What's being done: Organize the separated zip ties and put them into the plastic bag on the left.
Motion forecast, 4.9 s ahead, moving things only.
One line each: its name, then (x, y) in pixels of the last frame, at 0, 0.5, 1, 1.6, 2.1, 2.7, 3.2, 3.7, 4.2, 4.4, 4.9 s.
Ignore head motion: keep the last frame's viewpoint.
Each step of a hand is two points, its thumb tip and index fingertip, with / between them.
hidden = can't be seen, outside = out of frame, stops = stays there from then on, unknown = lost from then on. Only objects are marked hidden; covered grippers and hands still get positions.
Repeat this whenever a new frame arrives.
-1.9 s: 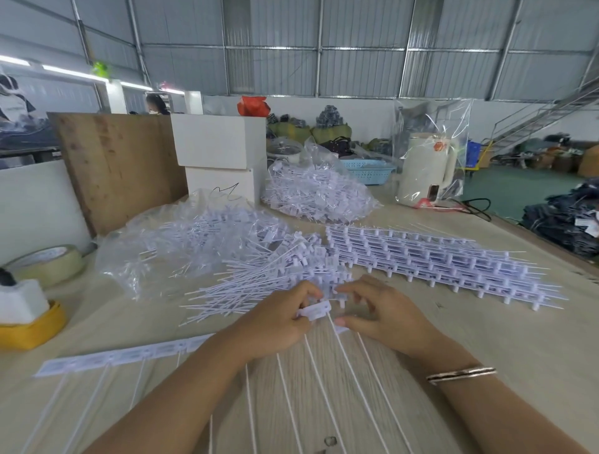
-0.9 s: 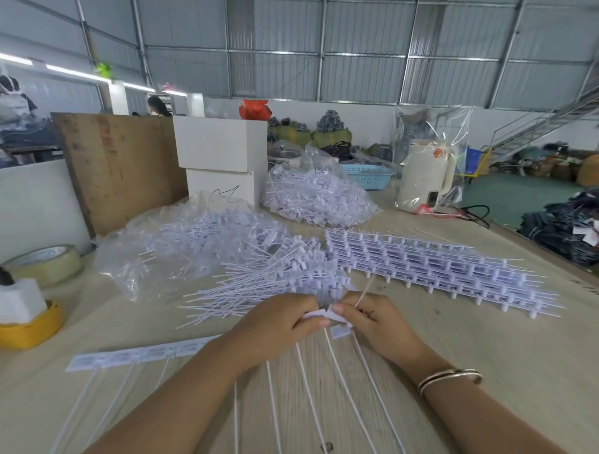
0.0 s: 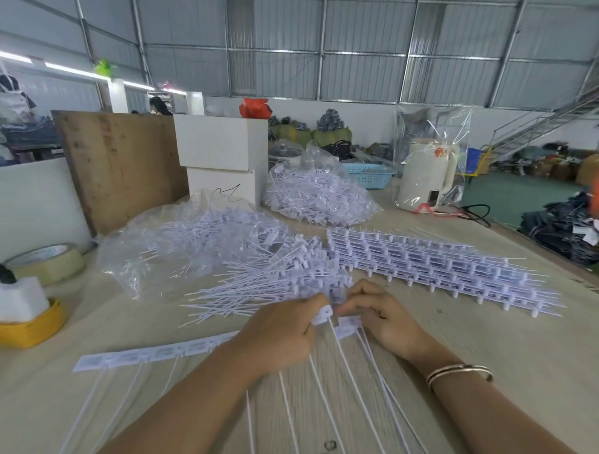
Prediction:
row of white zip ties: (206, 344) (223, 342) (226, 341) (213, 344) (219, 343) (252, 317) (246, 316) (251, 309) (239, 314) (241, 314) (251, 319)
left hand: (310, 317)/(325, 307) (315, 307)/(313, 317) (326, 318)/(309, 326) (301, 316)/(309, 332) (311, 311)/(318, 314) (325, 291)/(313, 307) (326, 298)/(321, 303) (331, 304)/(329, 309) (303, 301)/(320, 297) (302, 304)/(323, 289) (316, 304)/(330, 287)
right hand: (356, 310)/(333, 309) (332, 301)/(326, 300) (332, 307)/(330, 318) (352, 303)/(335, 287) (341, 321)/(322, 307) (341, 303)/(331, 294) (331, 306)/(324, 301) (343, 292)/(342, 307) (353, 313)/(327, 304) (358, 312)/(329, 317) (329, 314)/(319, 308)

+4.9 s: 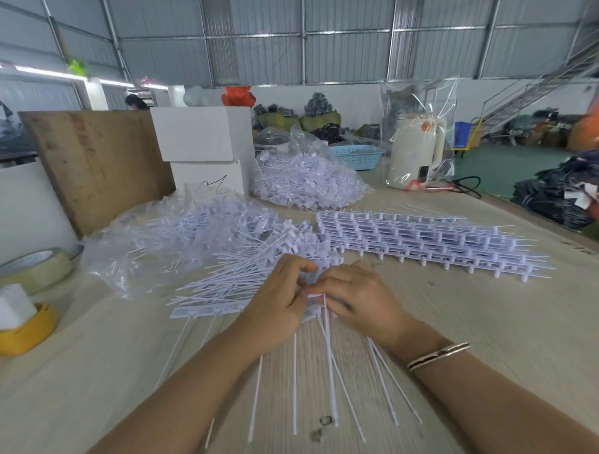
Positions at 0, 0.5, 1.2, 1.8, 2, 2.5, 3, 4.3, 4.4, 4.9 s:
row of white zip ties: (241, 306) (251, 301) (255, 298) (252, 293) (258, 293) (252, 299) (274, 301) (263, 296) (268, 297) (284, 301)
left hand: (306, 286)/(318, 269) (307, 281)/(301, 293) (316, 287)/(298, 301) (284, 284)/(277, 297) (284, 280)/(290, 289) (295, 285)/(312, 263) (308, 280)/(301, 293) (280, 280)/(283, 290) (289, 287)/(300, 284) (307, 293)/(315, 259)
right hand: (319, 295)/(309, 290) (316, 294)/(314, 284) (325, 279)/(320, 289) (330, 283)/(316, 273) (329, 292)/(316, 283) (328, 302)/(304, 276) (313, 293)/(315, 287) (334, 276)/(324, 269) (334, 281)/(324, 269) (319, 299)/(306, 271)

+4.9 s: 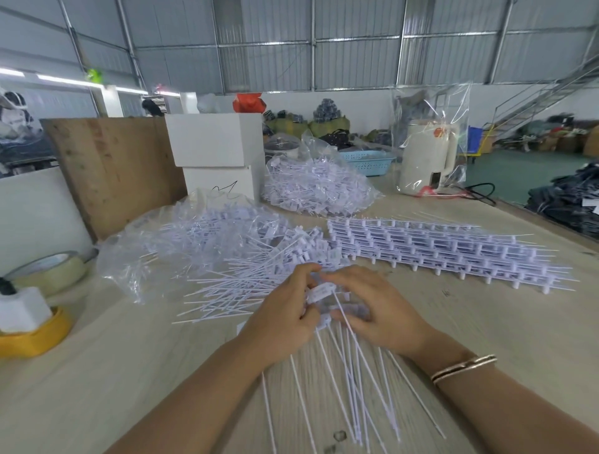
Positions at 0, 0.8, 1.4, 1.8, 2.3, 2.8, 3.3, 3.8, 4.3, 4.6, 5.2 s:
row of white zip ties: (295, 309) (301, 309) (304, 308) (298, 304) (309, 304) (318, 291) (313, 297) (315, 299) (312, 311) (308, 308) (315, 299)
left hand: (318, 301)/(327, 267) (320, 292)/(307, 302) (324, 292)/(309, 303) (312, 283)/(304, 296) (320, 288)/(314, 292) (310, 282)/(301, 302) (325, 294)/(314, 302) (327, 296)/(316, 301) (313, 294)/(299, 310) (305, 295)/(304, 309) (311, 287)/(316, 288)
right hand: (331, 307)/(318, 279) (334, 298)/(327, 288) (353, 277)/(350, 295) (349, 294)/(331, 279) (350, 300)/(325, 279) (347, 283)/(337, 267) (338, 298)/(327, 286) (345, 285)/(350, 309) (372, 259)/(362, 281) (350, 283)/(338, 279) (361, 300)/(335, 280)

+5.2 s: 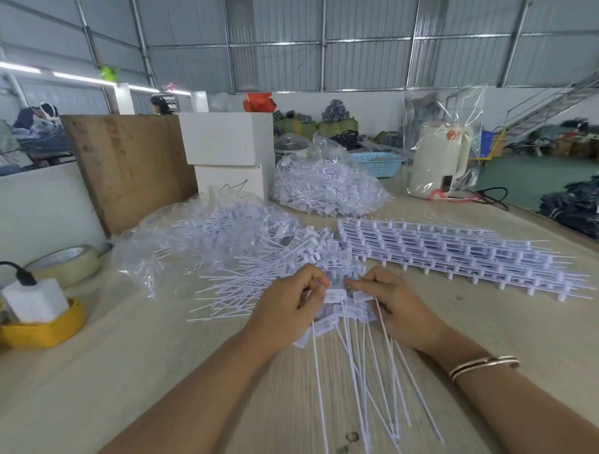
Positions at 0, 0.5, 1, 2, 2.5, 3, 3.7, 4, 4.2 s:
row of white zip ties: (328, 300) (329, 303) (339, 298) (337, 292) hidden hidden hidden hidden hidden
bunch of separated white zip ties: hidden hidden hidden hidden (357, 332) (332, 340) (318, 328) (325, 308) (309, 241)
left hand: (324, 287)/(329, 288) (320, 283)/(331, 289) (332, 286)/(324, 305) (331, 281)/(317, 288) (340, 296)/(292, 331) (358, 331)/(319, 326) (315, 332)/(304, 326) (322, 316)/(315, 322) (299, 249)/(300, 246)
right hand: (372, 302)/(347, 282) (336, 315)/(317, 286) (342, 296)/(338, 282) (359, 296)/(337, 284) (410, 302)/(412, 318) (361, 340)/(345, 361) (386, 296)/(367, 302) (391, 290)/(371, 296) (388, 289)/(369, 295)

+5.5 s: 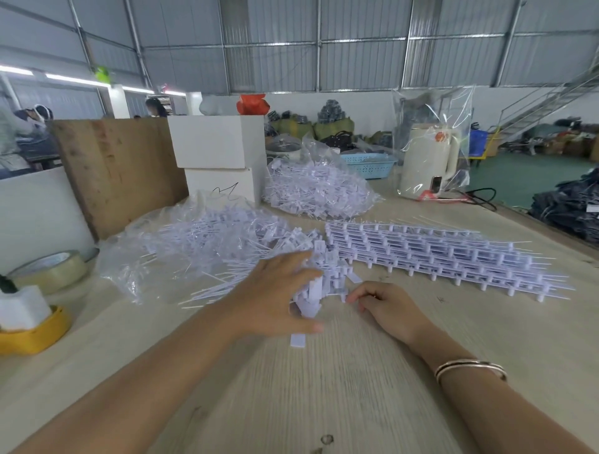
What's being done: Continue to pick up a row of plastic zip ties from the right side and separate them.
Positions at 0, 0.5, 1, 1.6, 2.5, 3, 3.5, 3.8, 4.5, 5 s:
row of white zip ties: hidden hidden (416, 226) (390, 221) (423, 277) (366, 256) (305, 223) (329, 274) (296, 265) (293, 327)
left hand: (322, 324)/(324, 265) (351, 288)/(351, 290) (338, 231)/(352, 217) (308, 205)/(323, 196) (287, 260)/(293, 257) (297, 188)/(305, 190) (282, 163)/(294, 168) (339, 252)/(345, 268) (285, 256)/(295, 252) (296, 318)/(300, 327)
right hand: (363, 297)/(345, 302) (361, 296)/(346, 301) (358, 298)/(345, 303) (378, 281)/(362, 278) (398, 254)/(362, 244) (338, 300)/(325, 286) (374, 251)/(334, 273) (382, 249)/(349, 251) (390, 284)/(381, 262) (322, 312)/(318, 312)

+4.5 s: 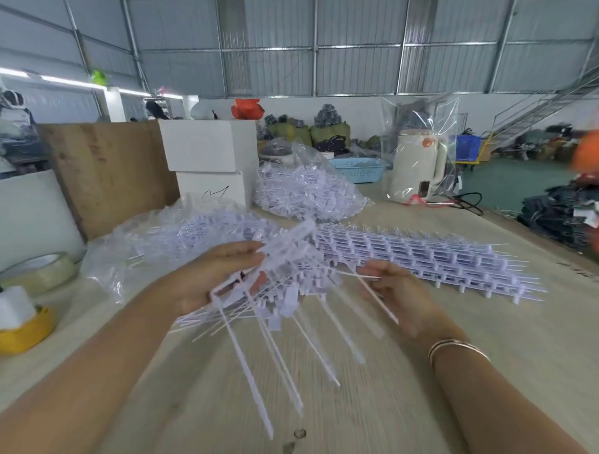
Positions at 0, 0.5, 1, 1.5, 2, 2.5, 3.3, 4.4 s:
row of white zip ties: (276, 267) (272, 327) (285, 349) (269, 347) (264, 345) (267, 336) (272, 336) (259, 337)
single white zip tie: hidden hidden hidden hidden (329, 334) (328, 370) stops
left hand: (264, 257)/(276, 254) (276, 318)/(279, 326) (312, 327)/(293, 340) (293, 330)/(278, 335) (282, 326)/(268, 329) (290, 316)/(278, 313) (288, 316)/(277, 322) (259, 310)/(269, 305)
right hand: (369, 286)/(360, 264) (301, 312)/(297, 312) (302, 331)/(306, 330) (298, 327)/(296, 329) (316, 323)/(312, 315) (289, 325)/(284, 298) (292, 313)/(297, 326) (356, 309)/(320, 296)

